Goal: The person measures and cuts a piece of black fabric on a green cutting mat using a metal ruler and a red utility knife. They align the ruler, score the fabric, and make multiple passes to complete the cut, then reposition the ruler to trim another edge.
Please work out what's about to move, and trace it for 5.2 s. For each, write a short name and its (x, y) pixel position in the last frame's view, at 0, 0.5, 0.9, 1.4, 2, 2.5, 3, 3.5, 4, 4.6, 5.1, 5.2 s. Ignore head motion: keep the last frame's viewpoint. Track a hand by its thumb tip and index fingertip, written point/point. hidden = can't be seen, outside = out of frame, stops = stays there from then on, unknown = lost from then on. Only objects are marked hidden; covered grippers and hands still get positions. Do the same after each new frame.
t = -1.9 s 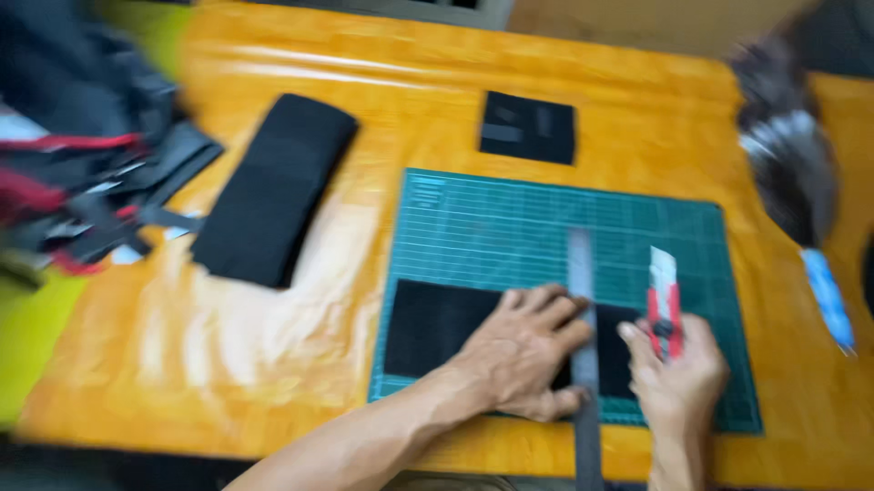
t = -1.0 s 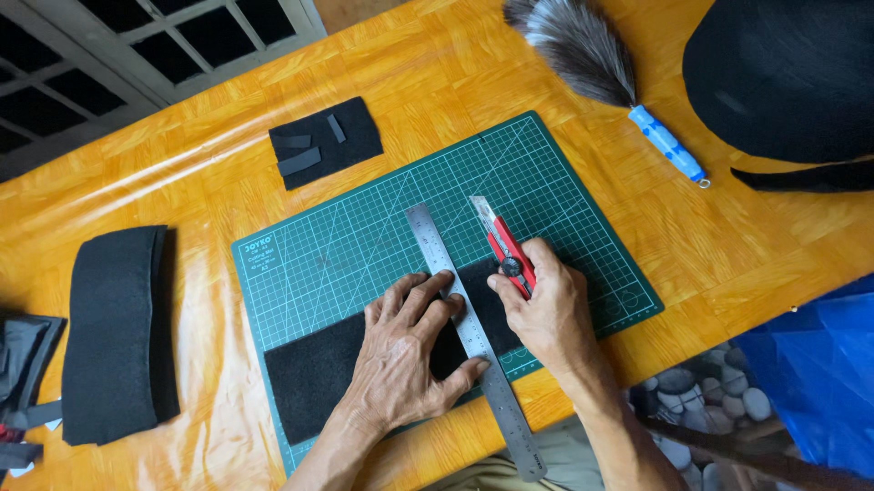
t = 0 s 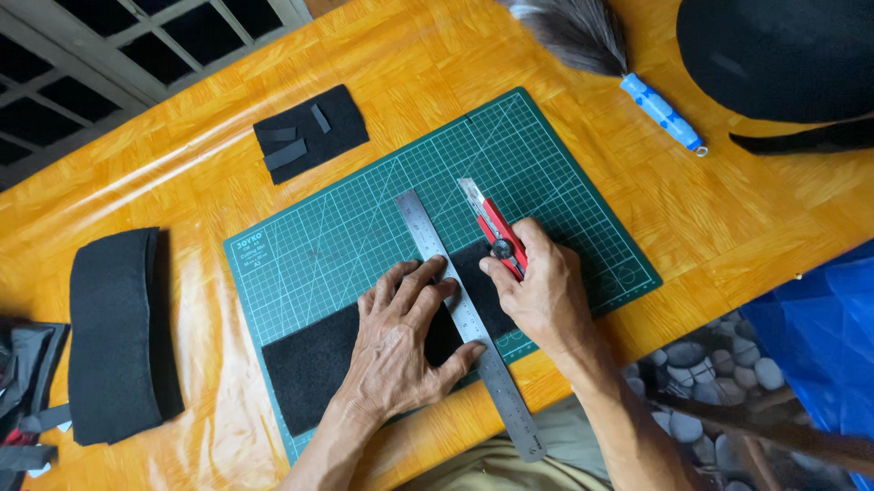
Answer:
red utility knife: (494, 230) (494, 229) (495, 229) (494, 229) (499, 301) (503, 299) (500, 300) stops
right hand: (484, 262)/(512, 258) (482, 262)/(514, 255) (483, 261)/(512, 254) (483, 262)/(510, 254) (477, 354)/(511, 322) (490, 368)/(509, 318) (489, 369)/(507, 319) (491, 379)/(513, 329) (491, 379)/(511, 330) (483, 388)/(510, 329) stops

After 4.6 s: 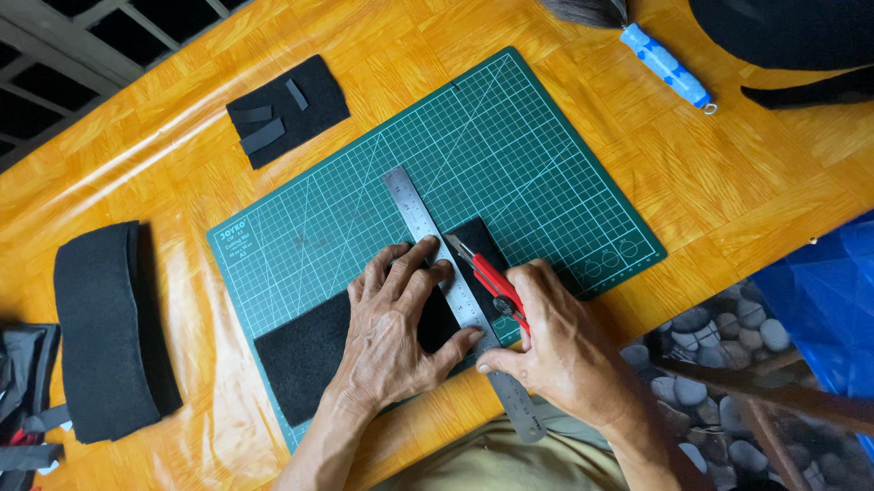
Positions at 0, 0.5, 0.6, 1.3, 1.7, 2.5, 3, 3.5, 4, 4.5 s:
red utility knife: (494, 284) (494, 285) (494, 285) (492, 284) (492, 284) (492, 278) (473, 266) (453, 266) (474, 298) (508, 338)
left hand: (479, 339)/(448, 274) (481, 337)/(448, 276) (481, 337)/(448, 276) (481, 339)/(450, 276) (480, 340)/(448, 276) (480, 339)/(451, 268) (475, 333)/(448, 264) (469, 328)/(452, 252) (476, 332)/(449, 285) (480, 333)/(445, 278)
right hand: (481, 370)/(507, 310) (484, 365)/(505, 307) (485, 367)/(506, 307) (490, 356)/(506, 308) (492, 351)/(510, 311) (492, 356)/(505, 297) (487, 315)/(473, 242) (486, 313)/(453, 244) (524, 370)/(486, 295) (557, 432)/(516, 342)

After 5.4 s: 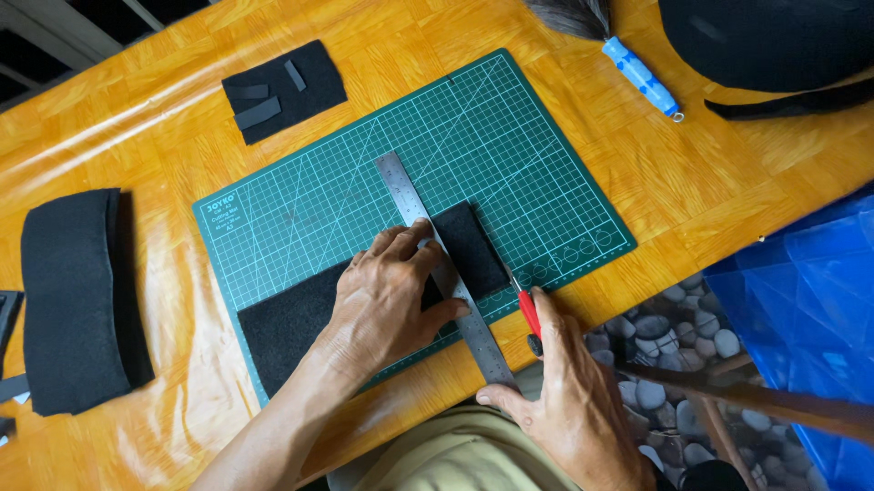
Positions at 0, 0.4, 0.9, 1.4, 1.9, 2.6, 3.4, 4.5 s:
red utility knife: (529, 312) (527, 311) (455, 228) (438, 229) (444, 245) (469, 292) (491, 317) (504, 300)
left hand: (463, 313)/(442, 274) (460, 310)/(441, 278) (456, 307)/(434, 252) (455, 302)/(438, 246) (450, 298)/(438, 250) (454, 304)/(436, 259) (461, 308)/(439, 257) (460, 310)/(440, 252)
right hand: (475, 398)/(538, 290) (476, 397)/(538, 290) (461, 273)/(459, 209) (462, 284)/(447, 218) (472, 303)/(452, 239) (513, 370)/(480, 289) (510, 388)/(498, 320) (461, 386)/(517, 270)

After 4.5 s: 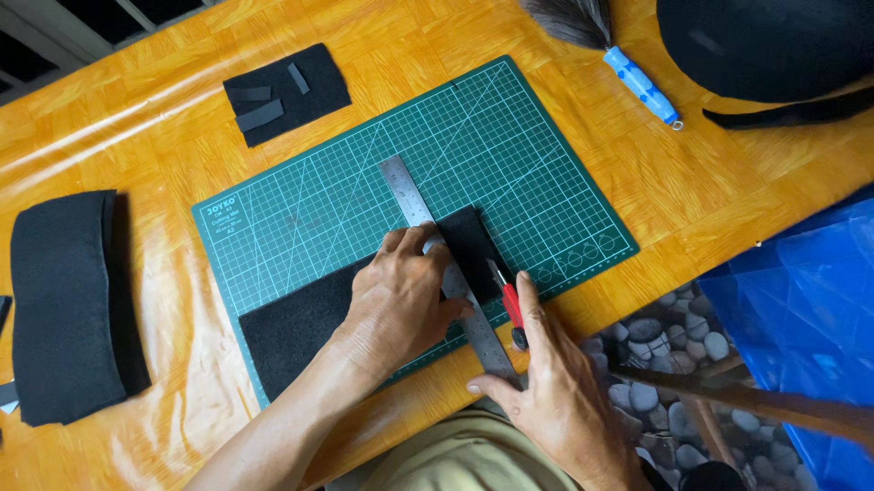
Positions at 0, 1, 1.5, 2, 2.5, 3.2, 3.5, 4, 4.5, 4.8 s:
red utility knife: (512, 304) (478, 274) (467, 255) (443, 236) (442, 238) (459, 268) (470, 285) (495, 318) (456, 226) (438, 229)
left hand: (466, 314)/(446, 255) (469, 314)/(444, 253) (460, 309)/(441, 254) (452, 302)/(442, 242) (450, 302)/(445, 247) (459, 304)/(446, 262) (467, 305)/(444, 264) (470, 309)/(447, 267) (460, 307)/(443, 261) (450, 301)/(443, 250)
right hand: (469, 390)/(526, 274) (487, 335)/(482, 269) (473, 302)/(467, 233) (463, 288)/(450, 226) (471, 297)/(452, 233) (480, 325)/(469, 263) (490, 351)/(480, 287) (523, 401)/(503, 321) (468, 279)/(464, 216) (457, 292)/(448, 224)

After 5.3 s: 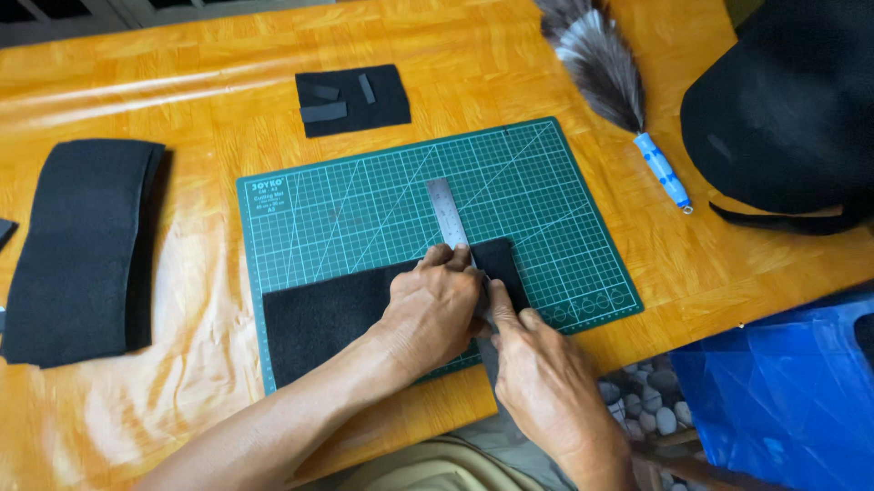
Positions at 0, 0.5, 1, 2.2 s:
red utility knife: (486, 282) (499, 328) (513, 350) (488, 290)
right hand: (498, 340)/(494, 282) (515, 409)/(508, 330) (523, 423)/(519, 350) (501, 350)/(496, 289)

